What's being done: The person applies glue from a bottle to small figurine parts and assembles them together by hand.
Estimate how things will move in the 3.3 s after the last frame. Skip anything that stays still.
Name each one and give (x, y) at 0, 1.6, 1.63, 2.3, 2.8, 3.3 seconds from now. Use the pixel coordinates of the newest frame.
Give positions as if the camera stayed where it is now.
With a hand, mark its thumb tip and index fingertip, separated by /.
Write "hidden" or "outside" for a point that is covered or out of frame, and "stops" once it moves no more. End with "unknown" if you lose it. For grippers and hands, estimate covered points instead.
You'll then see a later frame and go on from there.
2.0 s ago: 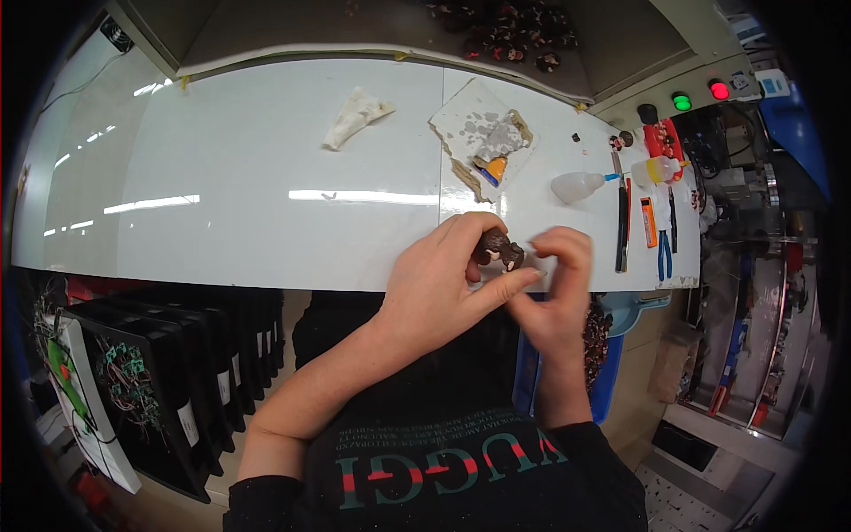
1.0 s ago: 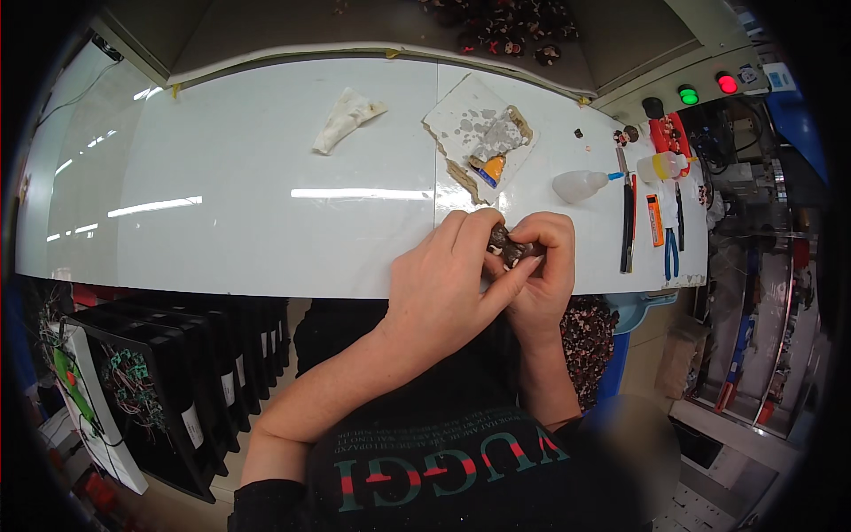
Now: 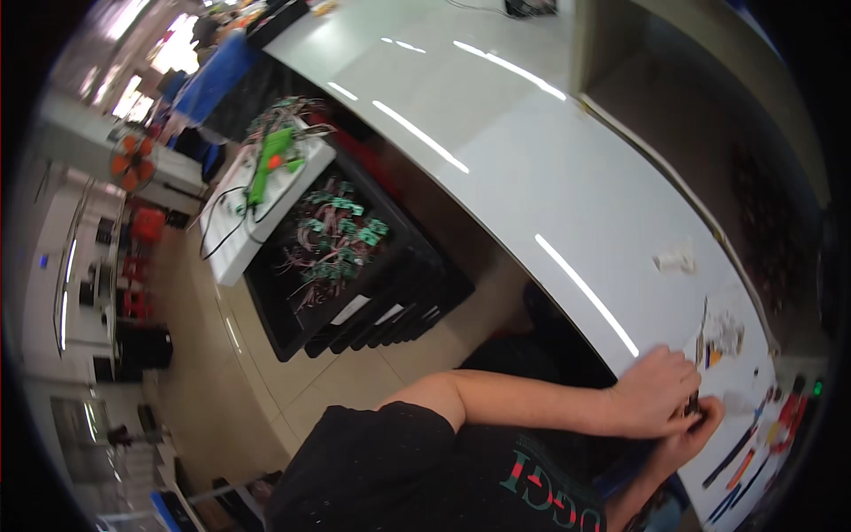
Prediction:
left hand: (687, 418)/(681, 393) (685, 413)/(677, 393) (685, 413)/(677, 393) (688, 424)/(681, 398) (676, 414)/(674, 390) (673, 409)/(675, 385)
right hand: (682, 403)/(697, 405) (682, 399)/(697, 404) (682, 399)/(697, 404) (679, 410)/(699, 417) (663, 396)/(689, 400) unknown

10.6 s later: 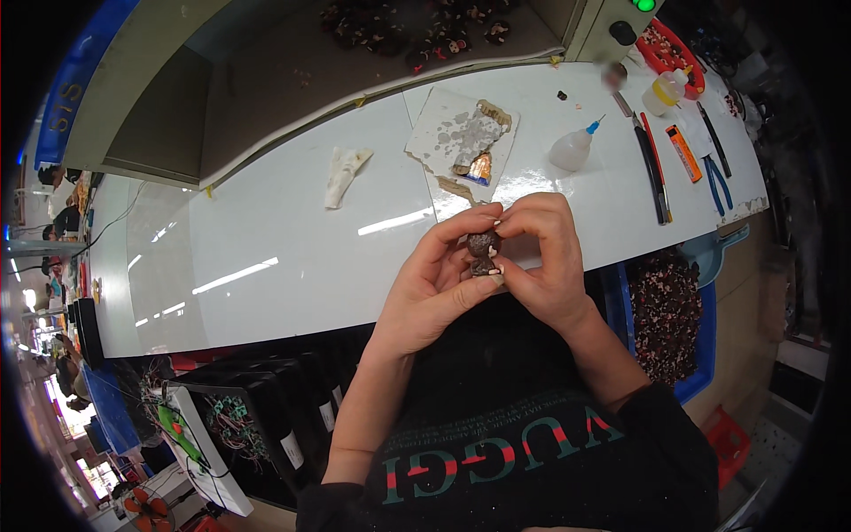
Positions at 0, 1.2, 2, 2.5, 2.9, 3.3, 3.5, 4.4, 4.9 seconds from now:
brown-haired girl figurine with red bow: (483, 251) (464, 252) (450, 248) (441, 255) (443, 253) (445, 252) (447, 254) (454, 245) (450, 238)
left hand: (495, 287)/(489, 215) (471, 285)/(461, 212) (467, 280)/(458, 211) (456, 285)/(448, 217) unknown
right hand: (494, 255)/(506, 227) (479, 252)/(482, 227) unknown

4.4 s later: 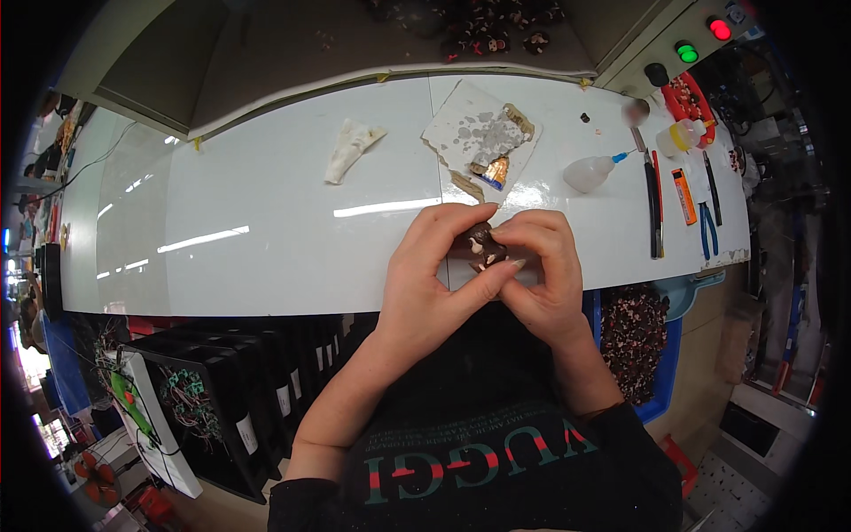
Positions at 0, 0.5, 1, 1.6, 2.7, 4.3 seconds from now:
brown-haired girl figurine with red bow: (485, 246) (482, 238) (475, 240) (466, 245) (475, 251) (477, 249)
left hand: (507, 271)/(488, 211) (479, 262)/(469, 200) (457, 258)/(453, 201) (435, 247)/(450, 217) (453, 263)/(466, 211) (452, 266)/(470, 217)
right hand: (489, 272)/(500, 232) (475, 267)/(503, 231) (465, 269)/(496, 231) (452, 281)/(487, 230) (465, 281)/(488, 248) (463, 284)/(494, 245)

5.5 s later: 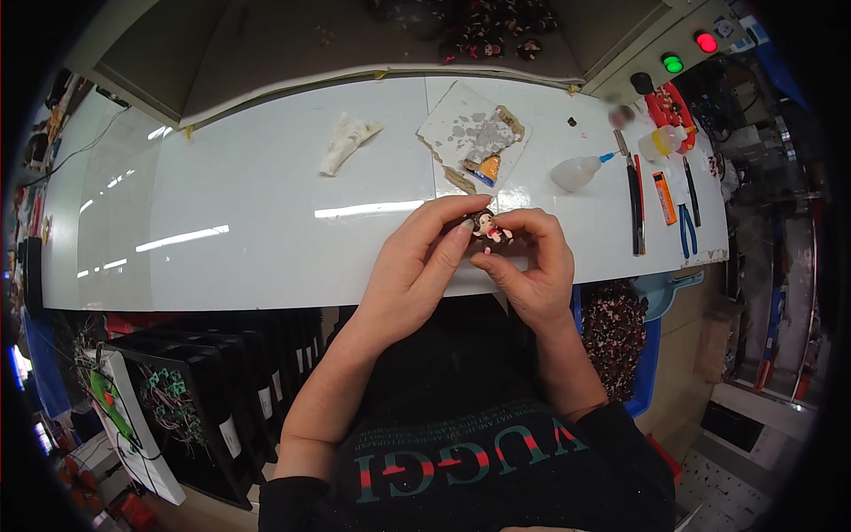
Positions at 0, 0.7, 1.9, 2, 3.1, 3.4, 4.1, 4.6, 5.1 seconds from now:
brown-haired girl figurine with red bow: (488, 230) (529, 238) hidden hidden hidden hidden hidden hidden hidden
brown-haired girl figurine with red bow: hidden hidden hidden hidden (480, 206) (466, 214) (474, 220) stops
left hand: (463, 230)/(481, 204) (506, 230)/(522, 214) outside outside (487, 230)/(477, 179) (480, 233)/(450, 181) (451, 212)/(460, 180) (449, 213)/(465, 186) (450, 226)/(463, 191)
right hand: (471, 260)/(498, 220) (511, 259)/(534, 215) (629, 310)/(633, 287) (627, 309)/(631, 285) (500, 227)/(498, 192) (471, 252)/(481, 198) (485, 247)/(495, 214) (479, 252)/(492, 216) (464, 265)/(487, 221)

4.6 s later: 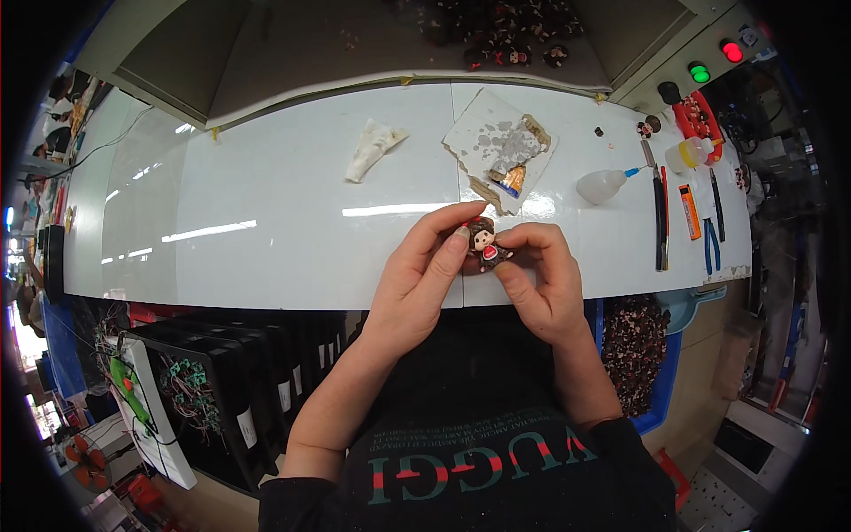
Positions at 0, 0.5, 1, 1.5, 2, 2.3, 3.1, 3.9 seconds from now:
brown-haired girl figurine with red bow: (485, 243) (482, 246) (479, 250) (464, 252) (440, 254) (428, 250) (439, 247) (438, 248)
clear glue bottle with blue needle tip: (601, 185) (601, 185) (601, 185) (601, 185) (597, 184) (623, 230) (588, 283) (578, 281)
left hand: (460, 236)/(478, 208) (460, 248)/(476, 213) (459, 258)/(472, 216) (456, 263)/(462, 211) (429, 262)/(430, 207) (411, 255)/(419, 202) (425, 263)/(427, 207) (430, 265)/(435, 212)
right hand: (489, 273)/(504, 238) (475, 284)/(499, 242) (473, 283)/(494, 250) (494, 279)/(524, 235) (557, 192)/(567, 169) (567, 242)/(576, 213) (528, 315)/(557, 276) (517, 303)/(546, 275)

